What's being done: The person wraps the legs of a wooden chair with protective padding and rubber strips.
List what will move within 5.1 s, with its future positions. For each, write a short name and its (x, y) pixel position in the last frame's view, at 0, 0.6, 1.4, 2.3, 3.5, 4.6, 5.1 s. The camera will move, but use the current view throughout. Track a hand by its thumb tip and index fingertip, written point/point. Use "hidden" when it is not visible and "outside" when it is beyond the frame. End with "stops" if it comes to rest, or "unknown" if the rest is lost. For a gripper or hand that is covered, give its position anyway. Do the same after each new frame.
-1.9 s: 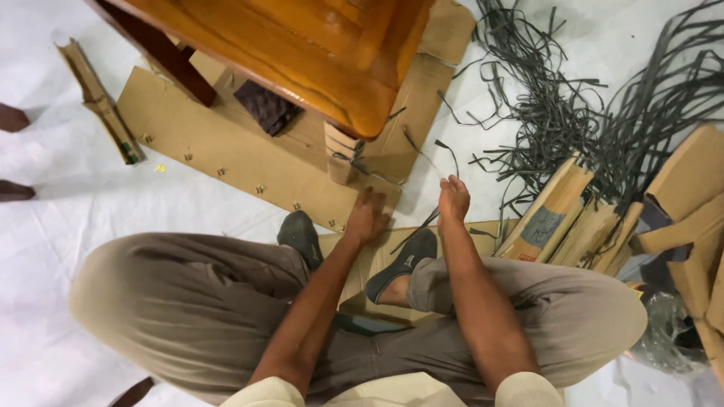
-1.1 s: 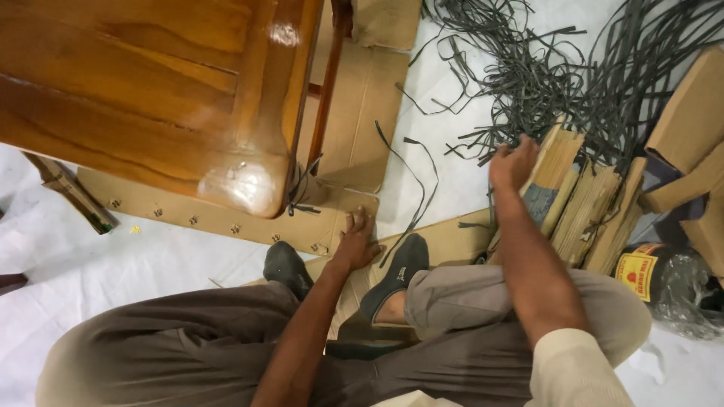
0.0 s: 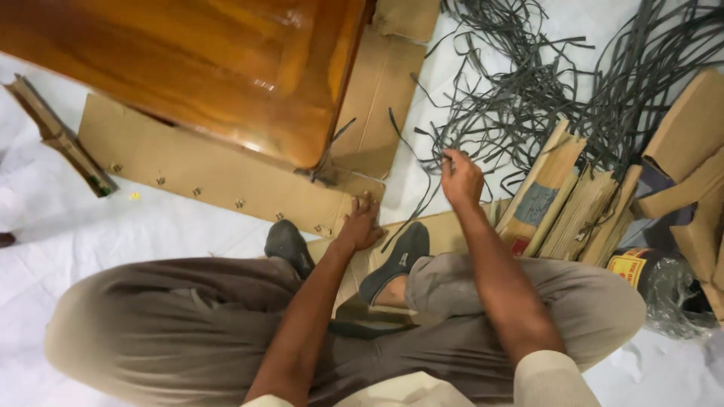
black rubber strip: (443, 156) (439, 166) (411, 176) (373, 180) (393, 174) (387, 170) (396, 172)
left hand: (385, 234)/(376, 200) (380, 231)/(378, 208) (380, 208)/(378, 200) (370, 186)/(378, 191) (390, 179)/(390, 173) (383, 175)/(379, 174) (365, 162)/(375, 160)
right hand: (445, 156)/(446, 147) (447, 165)/(453, 164) (420, 195)/(425, 196) (388, 213)/(383, 210) (400, 178)/(397, 180) (390, 178)/(393, 175) (435, 166)/(430, 166)

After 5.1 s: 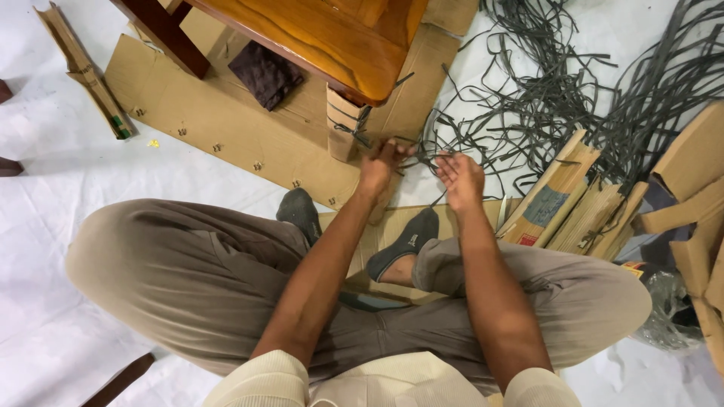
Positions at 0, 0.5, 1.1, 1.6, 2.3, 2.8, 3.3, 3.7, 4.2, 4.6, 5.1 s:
black rubber strip: (421, 155) (418, 175) (387, 189) (392, 166) (386, 134) (366, 126) (362, 143) (367, 137) stops
left hand: (395, 139)/(403, 140) (372, 158)/(368, 153) (362, 170)/(350, 168) (361, 168)/(359, 167) (337, 104)/(350, 88) (330, 116)/(329, 119) (349, 134)/(354, 137) (359, 134)/(362, 137) (361, 135)/(363, 140) stops
right hand: (458, 155)/(453, 155) (527, 169)/(529, 163) (539, 139)/(536, 143) (425, 132)/(426, 136) (379, 108)/(376, 100) (393, 117)/(395, 120) (376, 135)/(375, 139) (373, 139)/(371, 140) (374, 138)/(370, 141) stops

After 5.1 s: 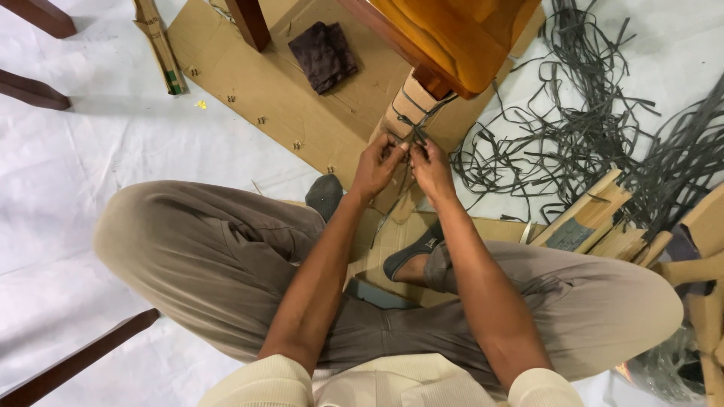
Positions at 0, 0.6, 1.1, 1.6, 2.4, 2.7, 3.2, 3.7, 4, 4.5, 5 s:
black rubber strip: (407, 146) (404, 147) (401, 147) (396, 147) (398, 139) (399, 138) (394, 141) (393, 134) stops
left hand: (403, 144)/(399, 152) (403, 158)/(406, 154) (395, 154)/(392, 156) (390, 152)/(393, 154) (391, 140)/(391, 140) (392, 147)/(395, 138) (387, 144)/(386, 137) (380, 134)/(378, 139) (380, 131)/(374, 135) (377, 124)/(378, 130) (372, 118)/(377, 125)

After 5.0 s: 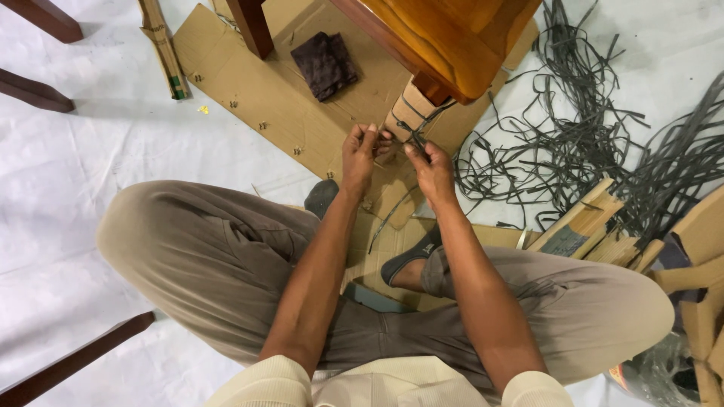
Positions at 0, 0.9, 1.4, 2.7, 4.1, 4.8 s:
left hand: (373, 126)/(378, 134) (371, 129)/(374, 137) (375, 128)/(380, 138) (390, 135)/(388, 139) (399, 137)/(391, 139) (395, 138)/(391, 141)

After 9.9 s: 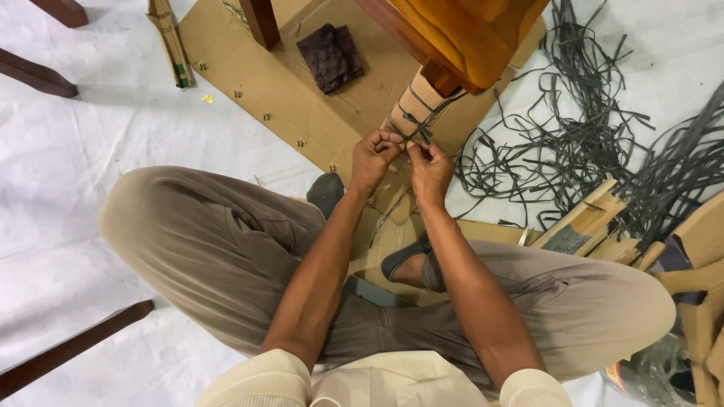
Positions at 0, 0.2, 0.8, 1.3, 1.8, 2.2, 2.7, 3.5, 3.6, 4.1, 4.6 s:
left hand: (399, 147)/(399, 140) (398, 145)/(399, 139) (399, 144)/(401, 139) (401, 137)/(404, 139) (395, 132)/(398, 133) (393, 129)/(396, 133) (387, 124)/(389, 129) (388, 140)/(389, 103) (388, 140)/(389, 103) (376, 142)/(368, 118) (401, 172)/(400, 167)
right hand: (411, 142)/(411, 145) (410, 142)/(410, 145) (408, 144)/(407, 143) (401, 151)/(407, 144) (416, 145)/(421, 148) (424, 141)/(429, 143) (435, 138)/(436, 139) (410, 149)/(417, 128) (411, 148)/(416, 127) (425, 146)/(434, 126) (461, 183)/(466, 180)

